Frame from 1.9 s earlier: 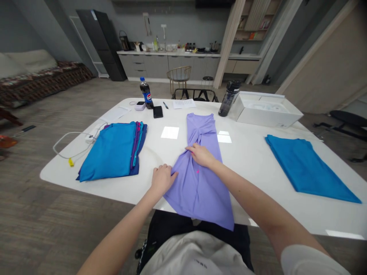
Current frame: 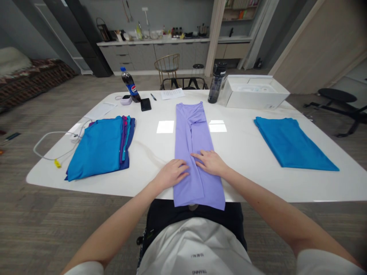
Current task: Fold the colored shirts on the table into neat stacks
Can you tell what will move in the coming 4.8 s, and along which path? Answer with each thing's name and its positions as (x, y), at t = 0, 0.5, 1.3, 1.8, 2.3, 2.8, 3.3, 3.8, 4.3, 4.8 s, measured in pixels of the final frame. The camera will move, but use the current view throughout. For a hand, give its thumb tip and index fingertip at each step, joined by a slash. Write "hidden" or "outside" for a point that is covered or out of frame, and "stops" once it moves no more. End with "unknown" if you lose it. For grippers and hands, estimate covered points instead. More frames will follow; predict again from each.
lavender T-shirt: (195, 150) (195, 152) (196, 153) (197, 137) (194, 130) (195, 120) (192, 119) (192, 123) (194, 121) (192, 117)
left hand: (188, 174)/(189, 169) (188, 174)/(191, 163) (173, 184)/(186, 187) (183, 162)/(189, 164) (184, 127)/(182, 128) (183, 109)/(184, 109) (182, 100)/(183, 100) (189, 107)/(190, 104) (194, 118)/(193, 114) (193, 122)/(192, 118)
right hand: (196, 162)/(191, 154) (200, 163)/(195, 156) (223, 184)/(220, 189) (220, 160)/(219, 163) (204, 127)/(207, 129) (210, 110)/(211, 112) (204, 101)/(204, 103) (194, 106)/(192, 102) (193, 109)/(193, 106) (195, 124)/(195, 120)

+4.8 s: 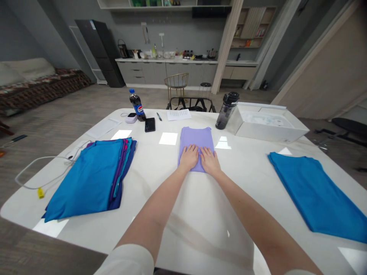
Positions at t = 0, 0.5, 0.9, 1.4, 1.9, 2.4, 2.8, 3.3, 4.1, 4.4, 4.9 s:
lavender T-shirt: (197, 147) (197, 150) (197, 150) (197, 160) (194, 194) (193, 187) (193, 188) (207, 229) outside (335, 198) (336, 203)
left hand: (198, 152)/(198, 146) (185, 174)/(189, 165) (184, 176)/(187, 169) (175, 181)/(177, 180) (171, 202)/(170, 198) (182, 155)/(176, 152) (182, 155)/(178, 154) (194, 176)/(191, 176) outside (290, 157)/(283, 151) (236, 173)/(237, 174)
right hand: (201, 155)/(200, 148) (207, 177)/(207, 166) (209, 178)/(210, 170) (217, 182)/(218, 186) (218, 204)/(221, 204) (209, 156)/(213, 157) (211, 157)/(211, 157) (237, 189)/(234, 187) outside (351, 160)/(353, 160) (249, 176)/(244, 177)

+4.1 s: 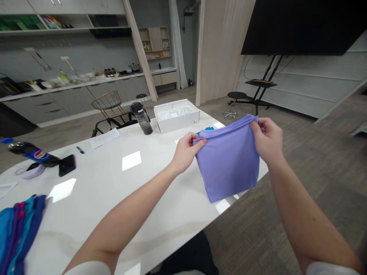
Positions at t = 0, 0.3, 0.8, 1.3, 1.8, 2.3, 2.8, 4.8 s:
lavender T-shirt: (229, 160) (210, 148) (185, 155) stops
blue T-shirt with chest logos: (5, 233) (5, 233) (5, 233) (5, 233) outside outside (53, 230) (123, 183)
left hand: (205, 139)/(198, 142) (188, 134)/(184, 132) (159, 166)/(161, 166) outside outside outside (75, 208)/(64, 207) unknown
right hand: (250, 121)/(248, 123) (213, 121)/(217, 120) (170, 162)/(169, 164) (59, 233)/(60, 234) outside (10, 251)/outside (123, 208)/(126, 209) (129, 173)/(127, 169)

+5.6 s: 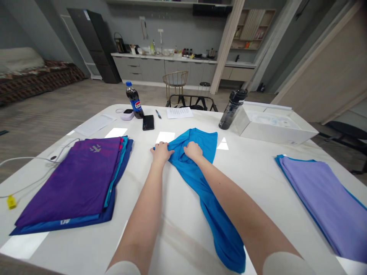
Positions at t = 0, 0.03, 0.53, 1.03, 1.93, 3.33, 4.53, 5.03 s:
blue T-shirt with chest logos: (196, 170) (196, 169) (210, 167) (213, 167) hidden (213, 160) (205, 199) (210, 202)
left hand: (171, 150)/(169, 146) (172, 150)/(169, 147) (152, 139)/(151, 139) (152, 139)/(146, 132) unknown
right hand: (186, 147)/(187, 148) (187, 147)/(188, 148) (256, 155)/(257, 157) (264, 158)/(268, 157) unknown

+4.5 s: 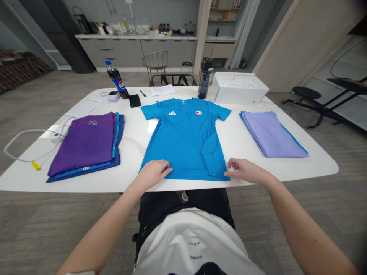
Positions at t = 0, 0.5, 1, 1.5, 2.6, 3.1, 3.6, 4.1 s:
blue T-shirt with chest logos: (185, 137) (188, 139) (188, 143) (189, 145) (188, 142) (188, 141) (183, 135) (185, 142)
left hand: (171, 169)/(167, 170) (175, 177)/(171, 174) (169, 176)/(165, 175) (171, 128)/(168, 120) (143, 108)/(140, 109) (166, 102)/(164, 103) (168, 100)/(166, 94) (155, 109)/(150, 108)
right hand: (224, 173)/(229, 170) (236, 164)/(239, 169) (230, 174)/(231, 175) (206, 125)/(206, 121) (231, 109)/(233, 110) (199, 101)/(201, 102) (190, 98)/(192, 95) (210, 108)/(215, 107)

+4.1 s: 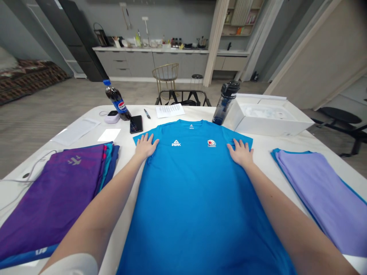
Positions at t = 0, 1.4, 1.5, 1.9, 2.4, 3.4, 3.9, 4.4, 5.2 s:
blue T-shirt with chest logos: (195, 187) (201, 196) (201, 196) (201, 199) (204, 205) (205, 183) (205, 180) (196, 181) (184, 180)
left hand: (158, 139)/(152, 134) (199, 253)/(203, 221) outside/(211, 241) outside/(221, 263) outside (220, 128)/(220, 126) (216, 127)/(217, 127) unknown
right hand: (230, 142)/(235, 139) (219, 262)/(211, 227) (222, 274)/(213, 235) outside/(213, 256) outside (251, 140)/(253, 137) (256, 141)/(259, 147) (201, 124)/(199, 127) (206, 119)/(204, 121)

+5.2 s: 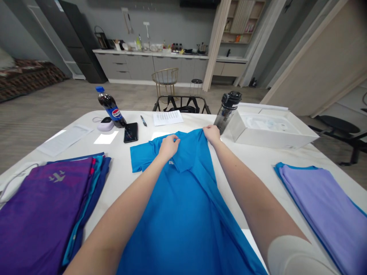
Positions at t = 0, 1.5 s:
blue T-shirt with chest logos: (181, 197) (181, 233)
left hand: (179, 139)/(179, 140) (209, 208)/(214, 202)
right hand: (205, 129)/(203, 131) (246, 262)/(251, 249)

